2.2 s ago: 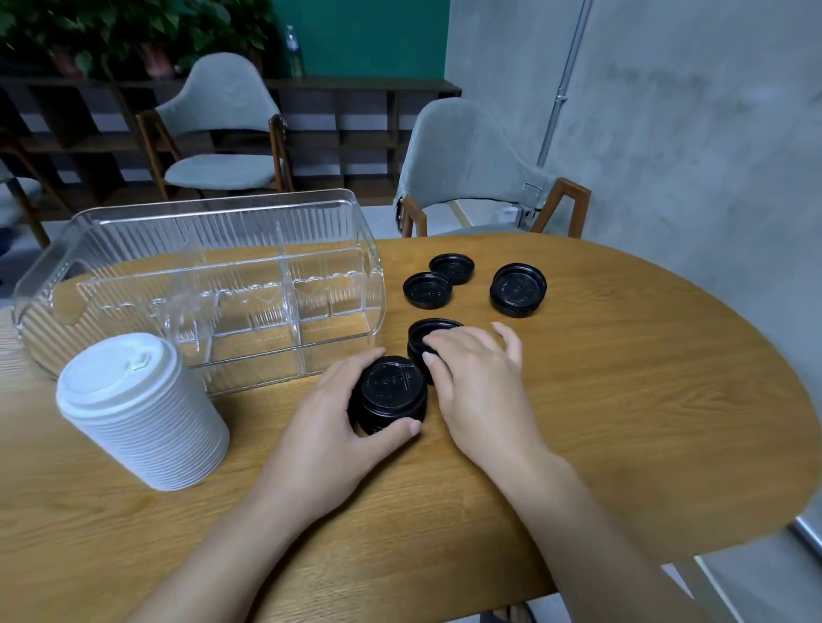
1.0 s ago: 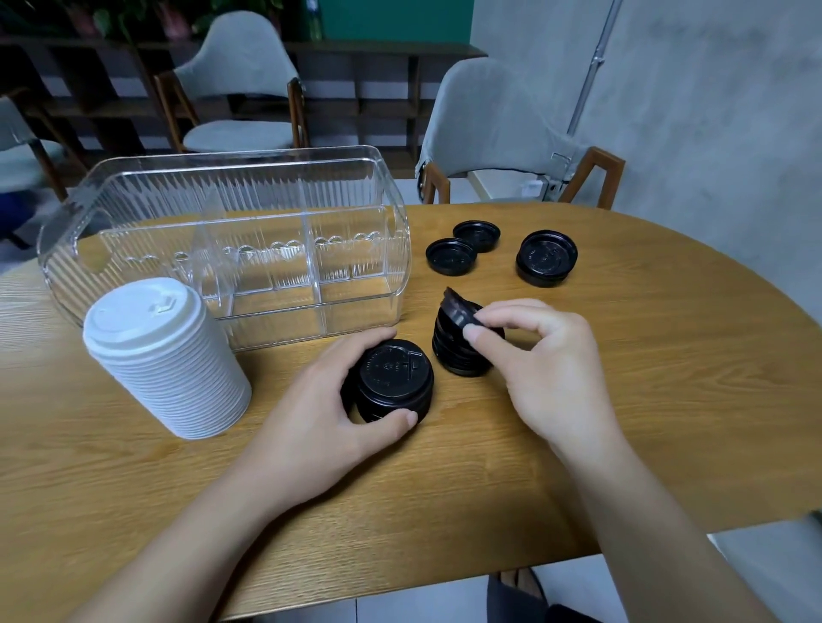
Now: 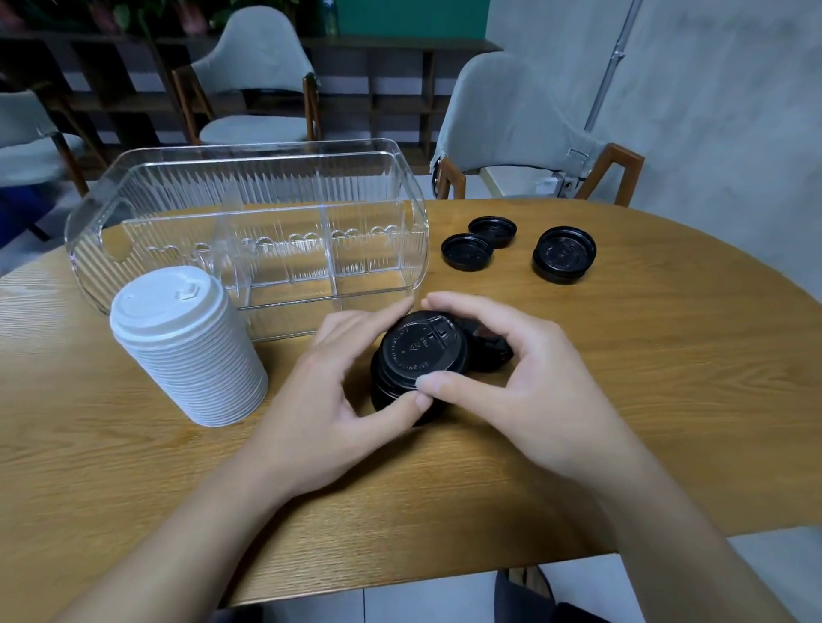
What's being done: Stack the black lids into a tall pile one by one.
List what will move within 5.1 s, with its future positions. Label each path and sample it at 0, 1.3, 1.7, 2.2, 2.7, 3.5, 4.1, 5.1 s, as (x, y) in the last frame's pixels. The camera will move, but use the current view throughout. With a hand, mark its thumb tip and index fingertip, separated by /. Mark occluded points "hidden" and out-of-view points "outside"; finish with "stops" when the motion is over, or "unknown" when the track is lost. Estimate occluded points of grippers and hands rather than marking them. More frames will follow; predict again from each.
black cup lid: (424, 349) (410, 365) (408, 361) (408, 361) (408, 361) hidden hidden hidden
black cup lid: (489, 343) (489, 343) (489, 343) (479, 327) (475, 301) (392, 330) (401, 337) (401, 361)
left hand: (426, 394)/(408, 304) (428, 418)/(399, 305) (435, 417)/(407, 320) (425, 393)/(406, 330) (423, 382)/(400, 312) (421, 386)/(383, 288) (430, 399)/(390, 288) (431, 422)/(398, 297)
right hand: (430, 385)/(432, 303) (396, 399)/(414, 335) (461, 339)/(468, 311) (480, 351)/(481, 349) (479, 326)/(487, 333) (444, 328)/(443, 296) (414, 371)/(426, 299) (407, 392)/(421, 320)

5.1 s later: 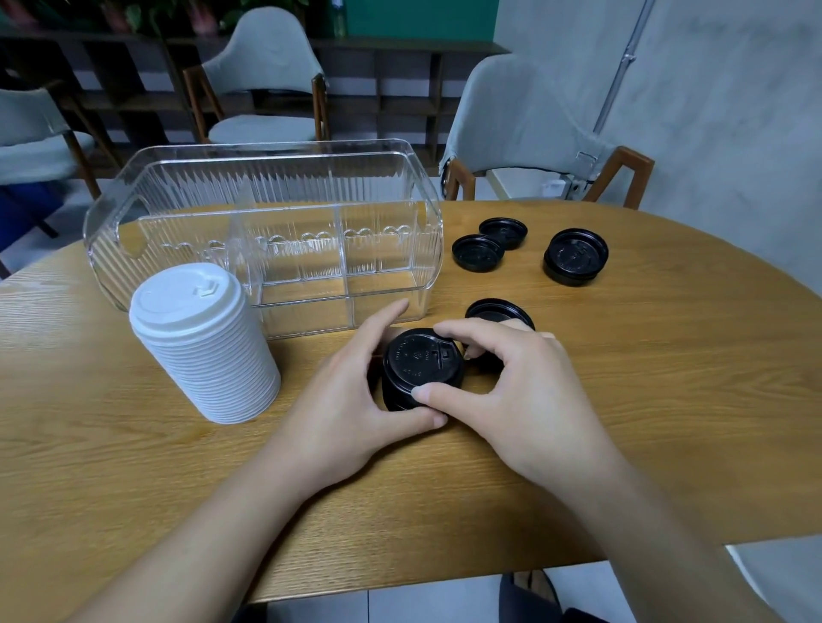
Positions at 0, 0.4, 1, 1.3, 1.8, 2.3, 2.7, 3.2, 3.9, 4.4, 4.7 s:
black cup lid: (498, 317) (498, 317) (498, 328) (502, 324) (441, 324) (423, 336) (440, 336) (419, 360) (426, 371) (428, 364) (426, 363)
left hand: (445, 422)/(413, 297) (449, 405)/(426, 316) (444, 397)/(421, 317) (446, 397)/(421, 316) (446, 392)/(402, 282) (432, 382)/(400, 304) (459, 424)/(408, 303) (448, 418)/(414, 310) (446, 431)/(425, 310) (446, 418)/(426, 318) (446, 418)/(421, 314)
right hand: (422, 391)/(436, 320) (477, 346)/(481, 312) (489, 358)/(496, 364) (487, 346)/(498, 351) (487, 311)/(481, 302) (408, 374)/(443, 298) (437, 360)/(446, 311) (419, 386)/(418, 330) (427, 393)/(408, 336) (413, 388)/(423, 328) (416, 389)/(419, 314)

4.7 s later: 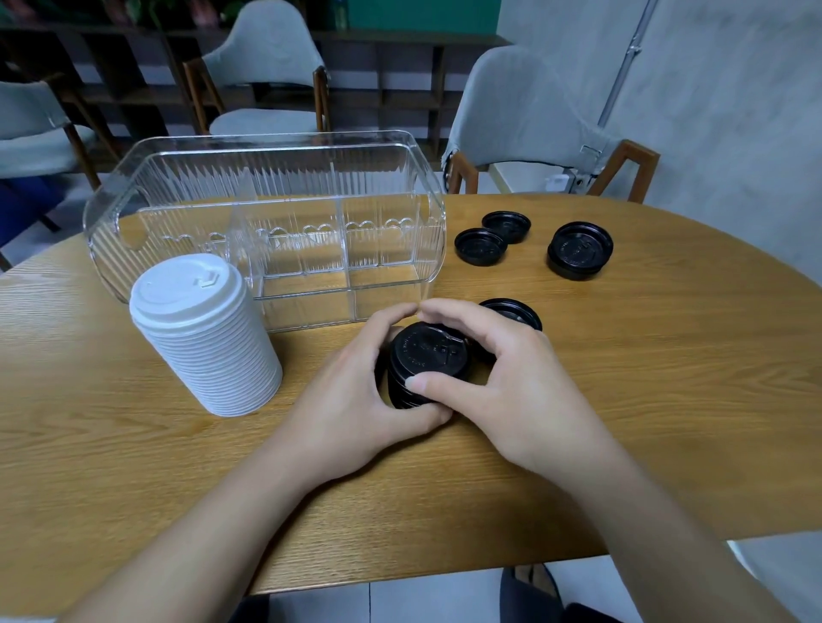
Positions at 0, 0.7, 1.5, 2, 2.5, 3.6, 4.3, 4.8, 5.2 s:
black cup lid: (510, 317) (510, 317) (499, 326) (473, 304) (427, 319) (422, 345) stops
left hand: (448, 412)/(424, 307) (453, 389)/(428, 320) (443, 376)/(419, 310) (450, 379)/(403, 270) (442, 362)/(397, 288) (454, 405)/(401, 282) (455, 408)/(403, 289) (456, 406)/(399, 288) (457, 399)/(413, 301)
right hand: (418, 382)/(422, 306) (492, 329)/(486, 302) (483, 352)/(499, 353) (517, 289)/(508, 270) (434, 347)/(455, 274) (430, 380)/(426, 314) (419, 382)/(431, 308) (413, 381)/(441, 297) (424, 367)/(449, 285)

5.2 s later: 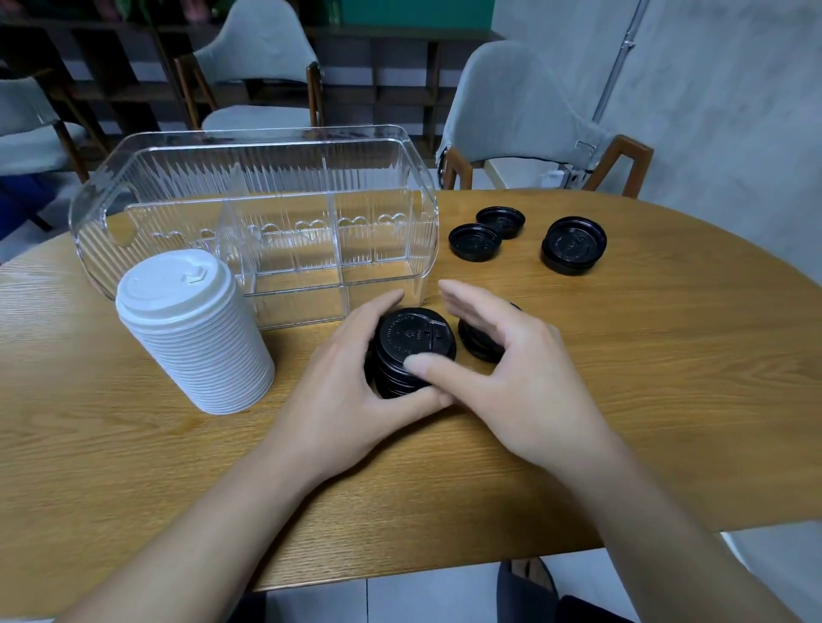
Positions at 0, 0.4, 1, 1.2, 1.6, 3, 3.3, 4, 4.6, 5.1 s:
black cup lid: (483, 334) (483, 334) (492, 321) (497, 299) (452, 295) (414, 328) (409, 337) stops
left hand: (450, 394)/(406, 297) (432, 364)/(401, 299) (433, 366)/(403, 299) (434, 368)/(406, 299) (440, 379)/(395, 270) (444, 391)/(403, 307) (443, 393)/(411, 316) (443, 394)/(414, 319) (440, 400)/(408, 319) (434, 369)/(412, 305)
right hand: (416, 362)/(441, 280) (477, 353)/(482, 335) (473, 342)/(492, 350) (489, 312)/(498, 326) (494, 285)/(496, 261) (409, 349)/(426, 287) (415, 366)/(413, 302) (406, 371)/(417, 309) (408, 375)/(418, 296) (480, 322)/(482, 297)

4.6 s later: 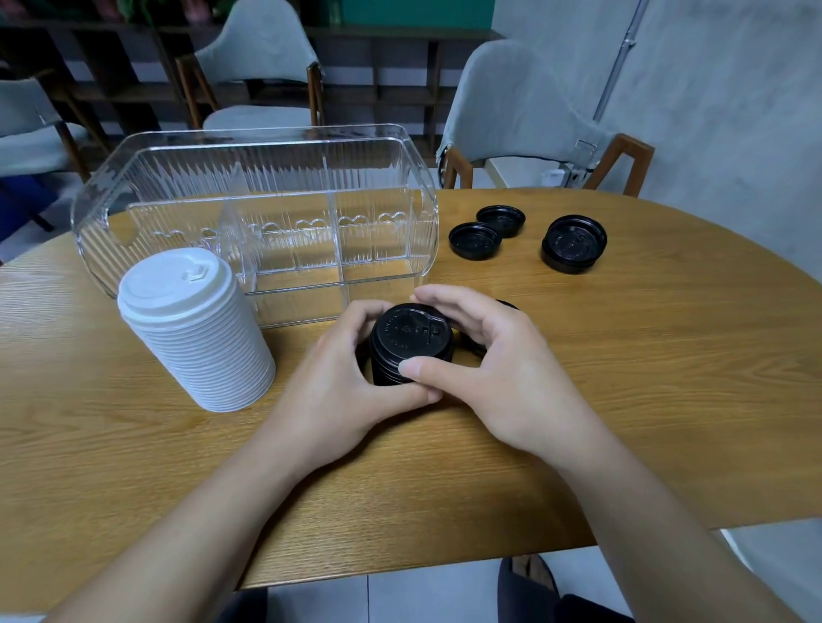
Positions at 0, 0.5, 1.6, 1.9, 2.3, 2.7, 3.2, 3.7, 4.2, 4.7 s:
black cup lid: (479, 334) (479, 334) (490, 280) (465, 277) (429, 312) (416, 310) (426, 321) (413, 335) (415, 338) (405, 334)
left hand: (440, 397)/(408, 317) (434, 366)/(412, 303) (431, 366)/(412, 303) (441, 377)/(393, 270) (441, 372)/(403, 275) (421, 353)/(391, 285) (449, 395)/(403, 298) (432, 397)/(409, 317) (439, 404)/(409, 309) (440, 375)/(417, 304)
right hand: (408, 373)/(418, 294) (480, 319)/(482, 295) (497, 292)/(502, 293) (504, 279)/(494, 266) (472, 298)/(465, 278) (417, 360)/(438, 264) (425, 349)/(438, 290) (422, 371)/(421, 305) (417, 375)/(420, 309) (475, 335)/(478, 307)

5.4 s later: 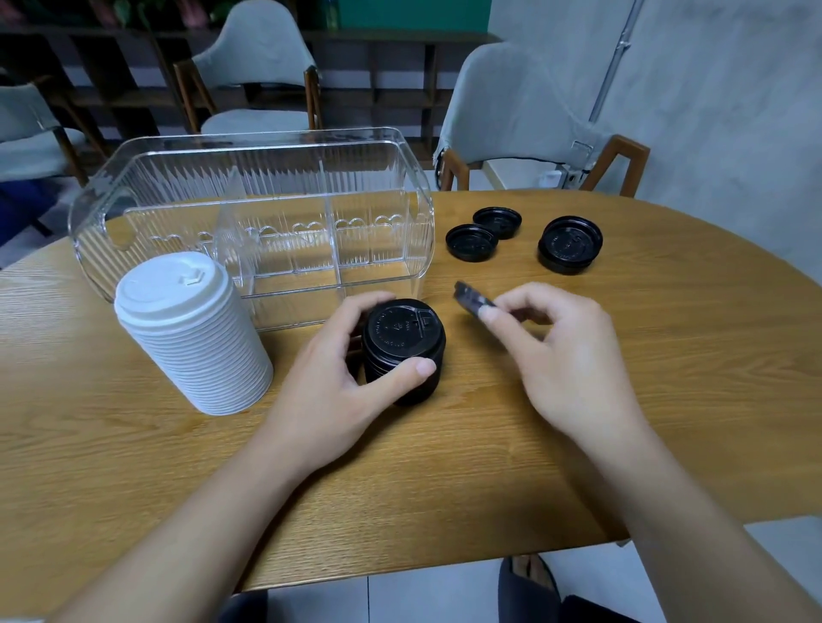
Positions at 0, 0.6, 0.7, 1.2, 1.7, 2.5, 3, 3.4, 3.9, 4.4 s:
black cup lid: (478, 303) (421, 307) (414, 312) (401, 315) (401, 322) (408, 337) (410, 337) (414, 334) (448, 312) (448, 312)
left hand: (430, 368)/(401, 301) (432, 376)/(374, 258) (430, 372)/(386, 269) (416, 363)/(378, 285) (439, 385)/(400, 304) (430, 396)/(410, 311) (440, 396)/(404, 299) (440, 389)/(414, 305) (470, 379)/(437, 294) (485, 366)/(452, 279)
right hand: (488, 310)/(489, 320) (477, 297)/(453, 301) (470, 299)/(448, 308) (402, 357)/(425, 269) (411, 346)/(422, 284) (414, 363)/(408, 293) (406, 371)/(412, 296) (411, 368)/(420, 298) (489, 281)/(484, 263) (520, 271)/(549, 235)

